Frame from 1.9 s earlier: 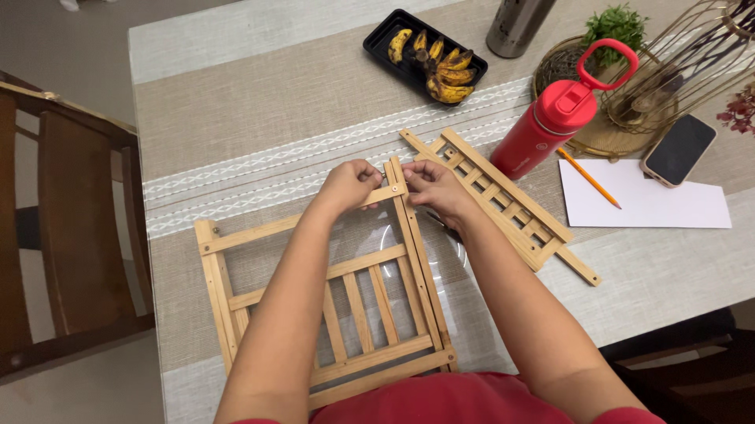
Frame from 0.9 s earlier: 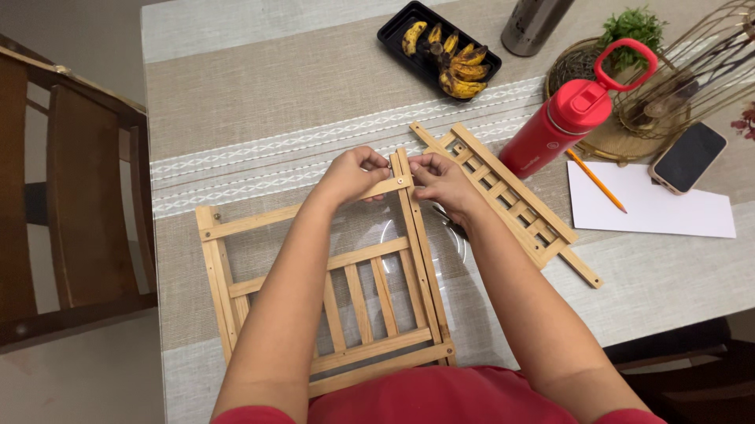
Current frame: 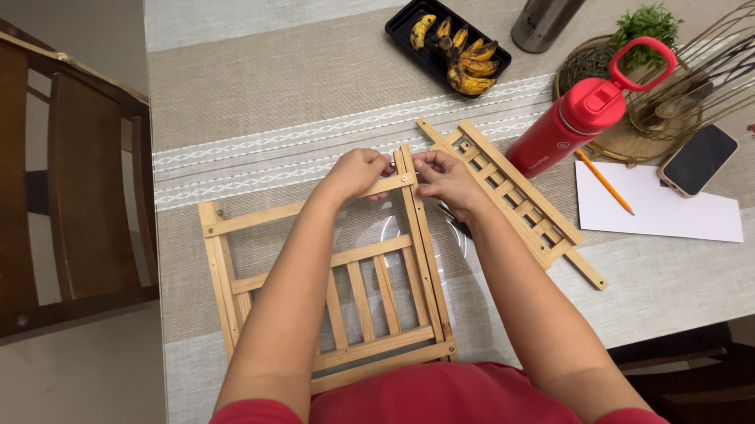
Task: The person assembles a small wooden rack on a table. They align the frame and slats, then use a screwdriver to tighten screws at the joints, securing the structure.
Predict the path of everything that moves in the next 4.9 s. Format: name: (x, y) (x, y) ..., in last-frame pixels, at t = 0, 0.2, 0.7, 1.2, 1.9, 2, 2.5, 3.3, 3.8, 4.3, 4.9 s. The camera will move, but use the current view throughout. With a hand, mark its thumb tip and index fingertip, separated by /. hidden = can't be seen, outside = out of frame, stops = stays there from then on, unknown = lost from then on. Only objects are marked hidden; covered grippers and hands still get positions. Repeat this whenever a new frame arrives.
left hand: (390, 158)/(390, 172) (390, 164)/(387, 162) (392, 165)/(389, 170) (384, 158)/(388, 168) (389, 167)/(388, 174) (387, 158)/(390, 175) (384, 159)/(386, 171) (387, 158)/(386, 172) (399, 174)/(395, 176) (395, 175)/(396, 171) (375, 181)/(378, 180)
right hand: (417, 164)/(411, 163) (416, 164)/(410, 162) (414, 165)/(410, 160) (414, 165)/(409, 161) (414, 165)/(408, 160) (414, 165)/(408, 161) (412, 165)/(409, 160) (407, 189)/(405, 156) (402, 201)/(418, 168) (406, 203)/(421, 168) (462, 185)/(459, 176)

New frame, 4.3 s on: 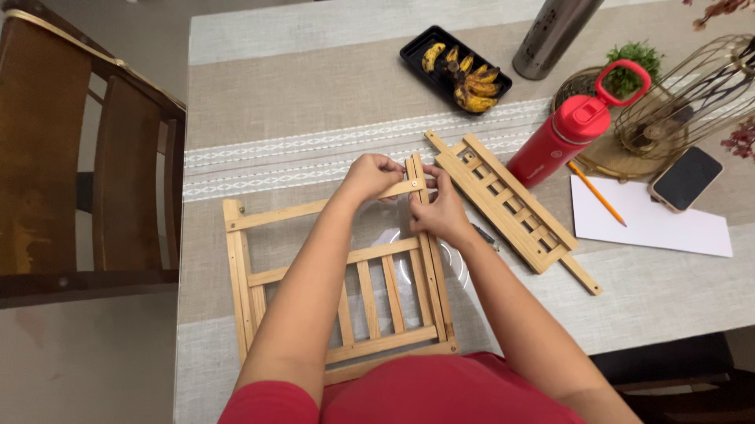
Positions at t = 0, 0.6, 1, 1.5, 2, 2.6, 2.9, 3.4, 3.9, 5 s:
narrow slatted wooden panel: (510, 207) (510, 207) (510, 207) (510, 207) (510, 207) (510, 207) (510, 207) (510, 207) (508, 198) (538, 214)
red water bottle: (557, 143) (557, 143) (557, 143) (557, 143) (557, 143) (557, 143) (557, 143) (546, 108) (536, 85) (536, 85)
left hand: (401, 174)/(402, 172) (382, 182)/(385, 182) (382, 183)/(384, 181) (388, 178)/(388, 180) (388, 179)/(388, 179) (406, 177)/(384, 175) (417, 186)/(387, 173) (421, 188)/(387, 176) (415, 184)/(388, 172) (421, 186)/(395, 167)
right hand: (410, 198)/(425, 168) (463, 187)/(460, 180) (440, 188)/(442, 185) (428, 182)/(422, 173) (410, 176)/(404, 170) (411, 187)/(406, 168) (539, 159)/(577, 151) (514, 123)/(572, 108) (468, 165)/(492, 129) (429, 176)/(425, 166)

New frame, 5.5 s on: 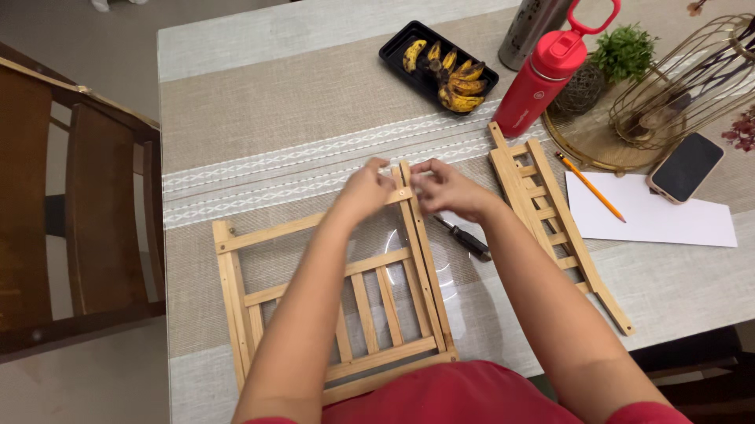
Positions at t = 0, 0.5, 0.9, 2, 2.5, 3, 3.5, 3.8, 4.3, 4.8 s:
large slatted wooden rack frame: (333, 274) (329, 275) (323, 276) (333, 277) (341, 272) (341, 272) (341, 272) (341, 272) (357, 268) (394, 278)
black-handled screwdriver: (465, 239) (465, 239) (465, 239) (465, 239) (465, 239) (465, 239) (465, 239) (465, 239) (489, 230) (500, 237)
small metal bolt: hidden hidden hidden (461, 173) (466, 174) (451, 165) (437, 157) stops
left hand: (395, 181)/(387, 164) (387, 178)/(406, 149) (388, 176)/(404, 155) (407, 175)/(396, 163) (422, 191)/(428, 184) (457, 180)/(457, 182) (439, 191)/(444, 181) (289, 258)/(281, 238) (279, 281)/(253, 269) (310, 259)/(292, 248)
right hand: (414, 199)/(408, 171) (400, 227)/(412, 163) (398, 230)/(416, 167) (458, 179)/(460, 175) (466, 188)/(465, 184) (467, 184)/(472, 177) (467, 186)/(472, 168) (470, 194)/(478, 176) (489, 242)/(488, 215) (504, 247)/(500, 214)

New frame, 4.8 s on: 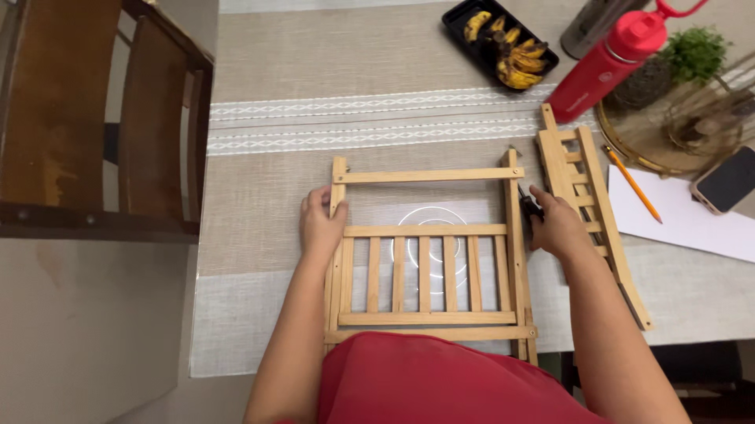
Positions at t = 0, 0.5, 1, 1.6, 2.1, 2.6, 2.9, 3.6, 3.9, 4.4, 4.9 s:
large slatted wooden rack frame: (425, 231) (428, 222) (418, 218) (411, 214) stops
left hand: (344, 201)/(328, 190) (346, 158)/(337, 160) (330, 161)/(325, 165) (319, 161)/(321, 158) (309, 152)/(323, 157) (318, 158)/(325, 157) (320, 159)/(325, 160) (325, 160)/(329, 157) stops
right hand: (533, 221)/(534, 189) (509, 169)/(512, 148) (535, 126)/(528, 111) (519, 126)/(516, 113) (514, 153)/(504, 133) (349, 139)/(348, 138) (336, 157)/(342, 158) (356, 174)/(351, 160) (354, 174)/(348, 161) (345, 164)/(349, 162) (345, 163)/(349, 168)

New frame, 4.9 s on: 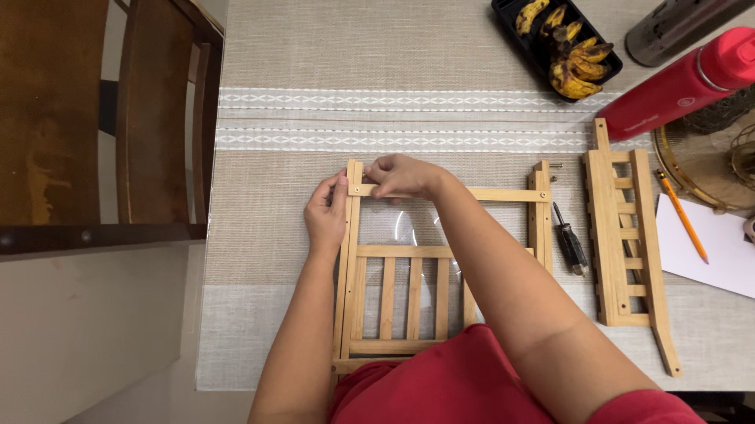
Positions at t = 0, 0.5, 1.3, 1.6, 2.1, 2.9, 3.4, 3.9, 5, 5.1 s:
right hand: (365, 181)/(369, 182) (371, 192)/(373, 175) (375, 200)/(369, 172) (374, 192)/(373, 172) (369, 182)/(367, 171) (370, 190)/(370, 185) (367, 190)/(370, 188) (373, 192)/(369, 175) (378, 197)/(370, 179) (373, 187)/(373, 182)

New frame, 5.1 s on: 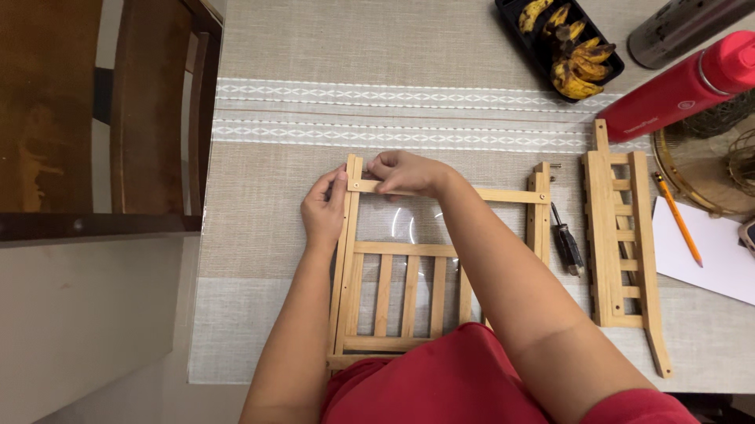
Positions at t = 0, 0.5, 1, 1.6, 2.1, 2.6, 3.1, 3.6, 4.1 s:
small metal nut: hidden hidden hidden hidden hidden hidden (407, 135) (573, 172) hidden
left hand: (343, 175)/(346, 168) (343, 176)/(345, 168) (344, 177)/(346, 169) (341, 174)/(343, 166) (339, 174)/(340, 166) (333, 172)/(336, 165) (333, 167)/(335, 160) (327, 164)/(333, 164) (347, 162)/(344, 150)
right hand: (372, 183)/(372, 178) (366, 179)/(368, 172) (366, 175)/(368, 167) (369, 185)/(364, 167) (370, 182)/(364, 162) (357, 170)/(359, 168) (402, 147)/(400, 137) (565, 176)/(570, 170) (566, 170)/(560, 166)

